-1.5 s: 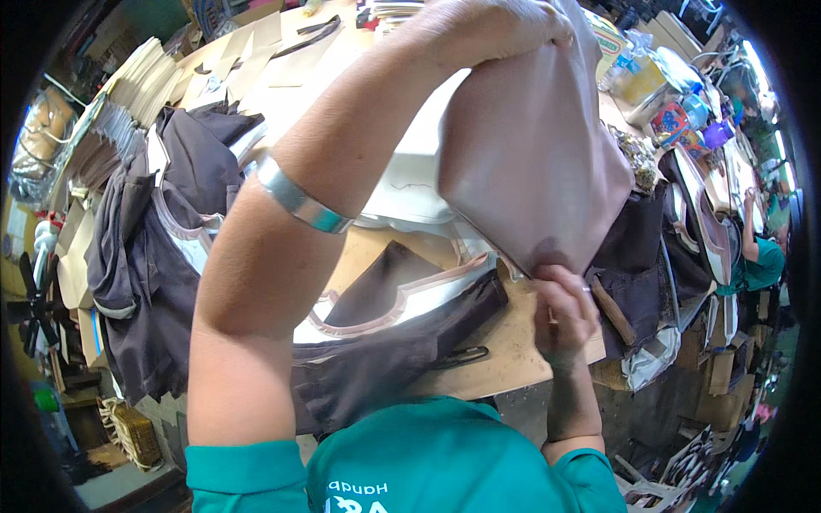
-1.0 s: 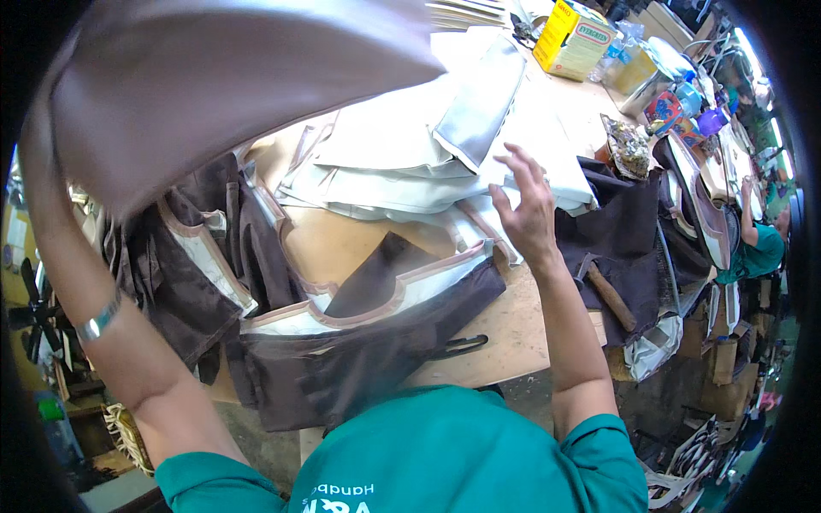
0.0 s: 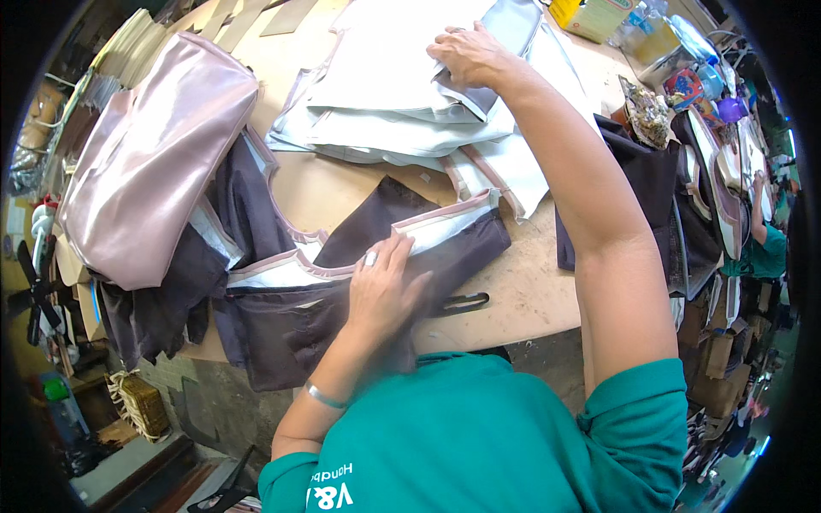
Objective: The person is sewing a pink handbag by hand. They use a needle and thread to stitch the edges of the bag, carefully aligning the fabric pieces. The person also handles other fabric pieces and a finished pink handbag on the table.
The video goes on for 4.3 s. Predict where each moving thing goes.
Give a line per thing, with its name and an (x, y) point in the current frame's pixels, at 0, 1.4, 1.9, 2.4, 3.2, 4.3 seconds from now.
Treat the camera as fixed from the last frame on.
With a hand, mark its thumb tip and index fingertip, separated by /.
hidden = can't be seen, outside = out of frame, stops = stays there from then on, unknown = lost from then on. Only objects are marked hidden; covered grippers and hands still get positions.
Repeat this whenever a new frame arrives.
dark bag lining with pink trim: (353, 301) (393, 392) (450, 299) (454, 269) (461, 250) (473, 251)
white inside-out bag shell: (417, 62) (470, 195) (535, 203) (535, 203) (540, 162) (553, 158)
left hand: (422, 276)/(409, 242) (379, 400)/(370, 336) (513, 242)/(513, 215) (501, 207)/(482, 201) (490, 178)/(481, 165) (495, 185)/(482, 178)
right hand: (456, 65)/(438, 53) (564, 150)/(553, 109) (594, 216)/(588, 195) (579, 188)/(575, 183) (574, 169)/(577, 160) (591, 168)/(597, 163)

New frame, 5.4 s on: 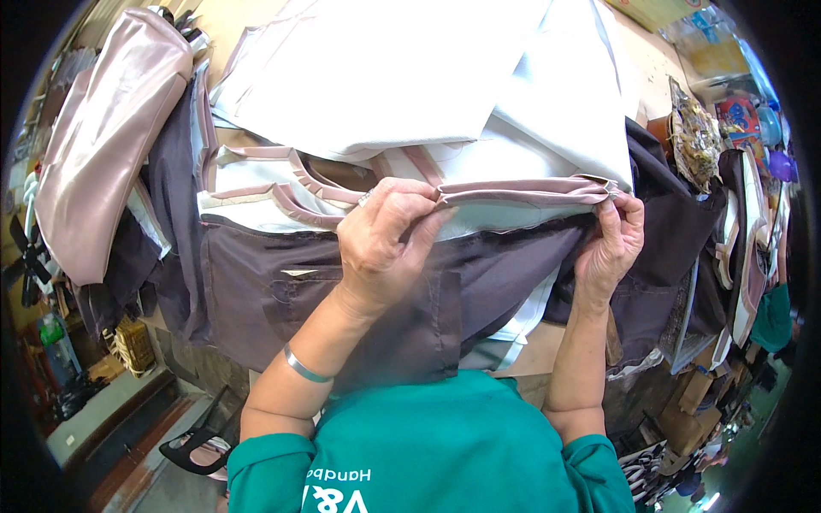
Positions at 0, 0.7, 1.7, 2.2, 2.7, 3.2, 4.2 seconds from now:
dark bag lining with pink trim: (404, 289) (412, 275) (466, 273) (462, 271) (489, 289) (508, 280) (523, 278)
white inside-out bag shell: (475, 199) (479, 192) (553, 300) (546, 305) (566, 307) stops
left hand: (444, 210)/(430, 205) (440, 209)/(426, 204) (413, 190)/(408, 160) (414, 177)/(411, 145) (567, 191)/(578, 160) (570, 190)/(572, 148) (575, 196)/(565, 151)
right hand: (606, 201)/(615, 198) (603, 204)/(613, 201) (590, 198)/(597, 197) (585, 193)/(595, 189) (590, 190)/(594, 187) (583, 212)/(596, 212) (586, 213)/(599, 213)

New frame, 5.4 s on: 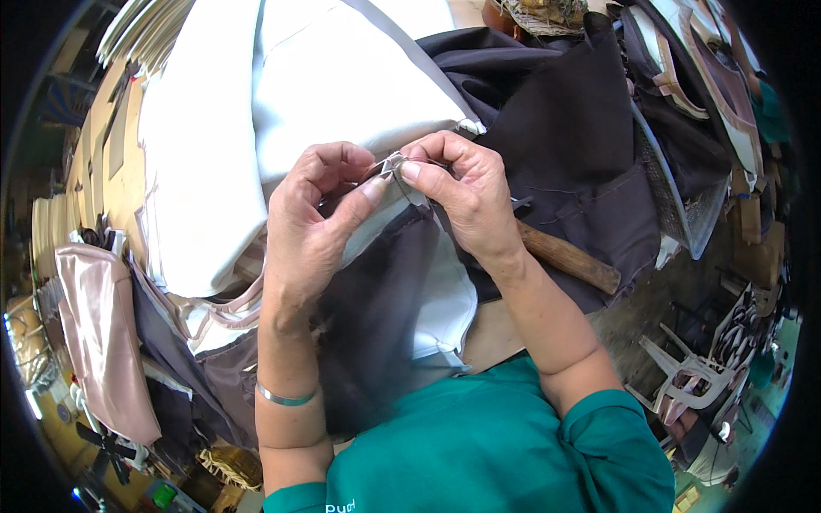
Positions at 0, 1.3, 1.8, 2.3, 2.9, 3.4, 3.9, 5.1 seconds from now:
dark bag lining with pink trim: (353, 314) (314, 345) (321, 350) (310, 336) (313, 334) (319, 334) (329, 323) (336, 327)
white inside-out bag shell: (441, 301) (310, 227) (310, 227) (301, 229) (301, 229) (432, 297) (438, 301) (442, 311)
left hand: (376, 188)/(363, 161) (301, 285)/(274, 270) (327, 293)/(308, 296) (294, 266)/(266, 259) (297, 266)/(271, 259) (289, 266)/(268, 265) (284, 274)/(263, 272) (285, 285)/(265, 263)
right hand: (405, 166)/(403, 168) (426, 167)/(425, 161) (438, 167)/(435, 155) (434, 162)/(436, 147) (430, 161)/(432, 149) (417, 169)/(421, 159) (406, 162)/(412, 165) (407, 176)/(396, 148)

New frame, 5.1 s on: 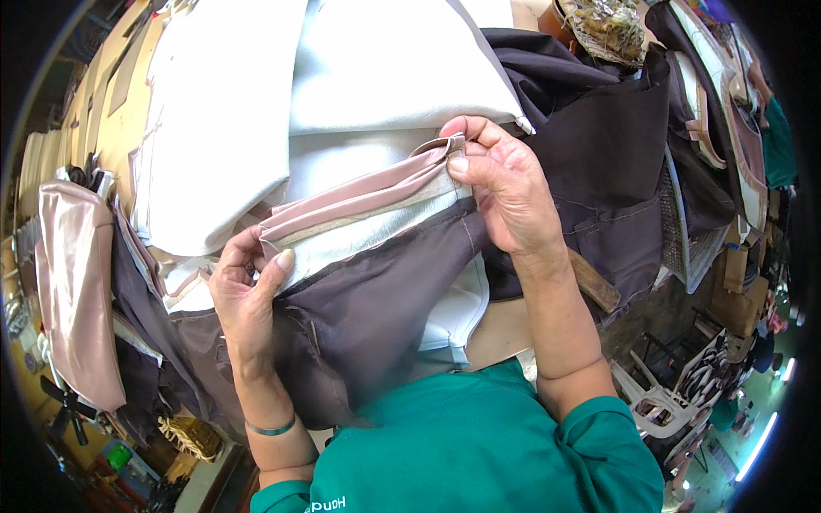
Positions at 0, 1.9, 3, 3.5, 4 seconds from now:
dark bag lining with pink trim: (346, 308) (328, 331) (366, 294) (366, 295) (380, 294)
left hand: (289, 254)/(269, 227) (357, 238)/(401, 212) (366, 220)/(399, 194) (366, 233)/(424, 190) (355, 233)/(425, 194)
right hand: (454, 159)/(446, 128) (463, 156)/(469, 126) (456, 189)/(470, 165) (462, 189)/(470, 173) (464, 170)/(465, 167)

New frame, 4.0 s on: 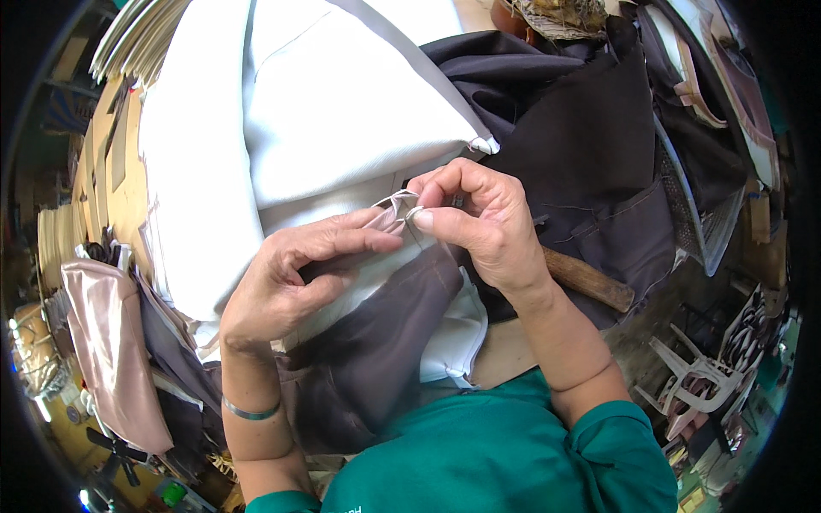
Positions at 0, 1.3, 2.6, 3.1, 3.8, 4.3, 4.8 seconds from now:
dark bag lining with pink trim: (359, 346) (367, 359) (338, 382) (336, 360) (317, 375) (333, 385) (328, 431)
white inside-out bag shell: (455, 336) (456, 340) (462, 346) (454, 316) (306, 264) (297, 294) (290, 368)
left hand: (334, 291)/(388, 246) (336, 304)/(400, 253) (345, 294)/(381, 275) (351, 241)/(369, 219) (308, 321)/(273, 300) (329, 340)/(303, 335) (318, 393)/(288, 387)
right hand: (424, 213)/(426, 208) (421, 203)/(421, 181) (407, 215)/(407, 199) (419, 186)/(421, 167) (443, 213)/(444, 196) (445, 176)/(422, 147) (404, 276)/(371, 265)

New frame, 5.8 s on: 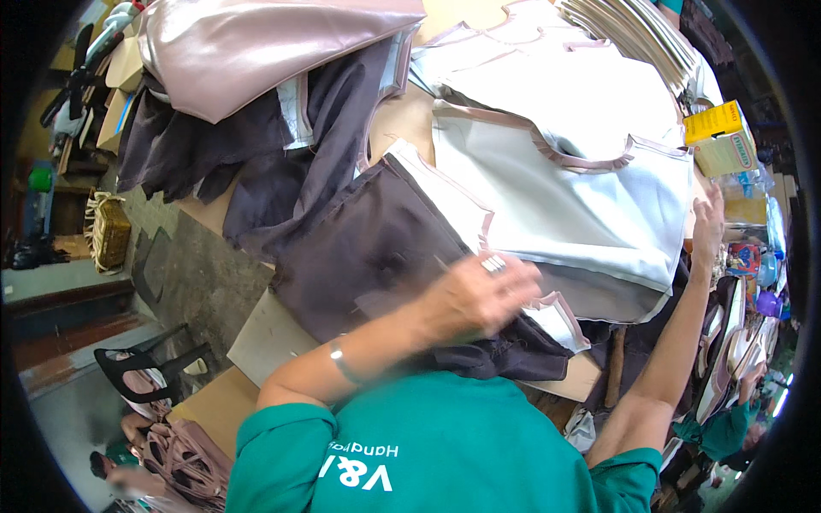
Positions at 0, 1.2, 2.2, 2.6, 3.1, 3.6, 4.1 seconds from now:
dark bag lining with pink trim: (398, 269) (370, 279) (584, 288) (617, 276) (607, 256) (623, 251) (613, 250)
white inside-out bag shell: (564, 218) (572, 223) (572, 223) (572, 223) (572, 223) (666, 169) (670, 174)
left hand: (513, 297)/(527, 283) (323, 173)/(280, 107) (608, 242)/(606, 223) (628, 159)/(618, 140) (645, 196)/(636, 180) (638, 194)/(629, 184) (645, 188)/(634, 181)
right hand: (701, 199)/(708, 182) (460, 344)/(453, 311) (663, 278)/(658, 241) (728, 253)/(732, 233) (712, 221)/(719, 207) (710, 208)/(712, 194) (707, 208)/(708, 201)

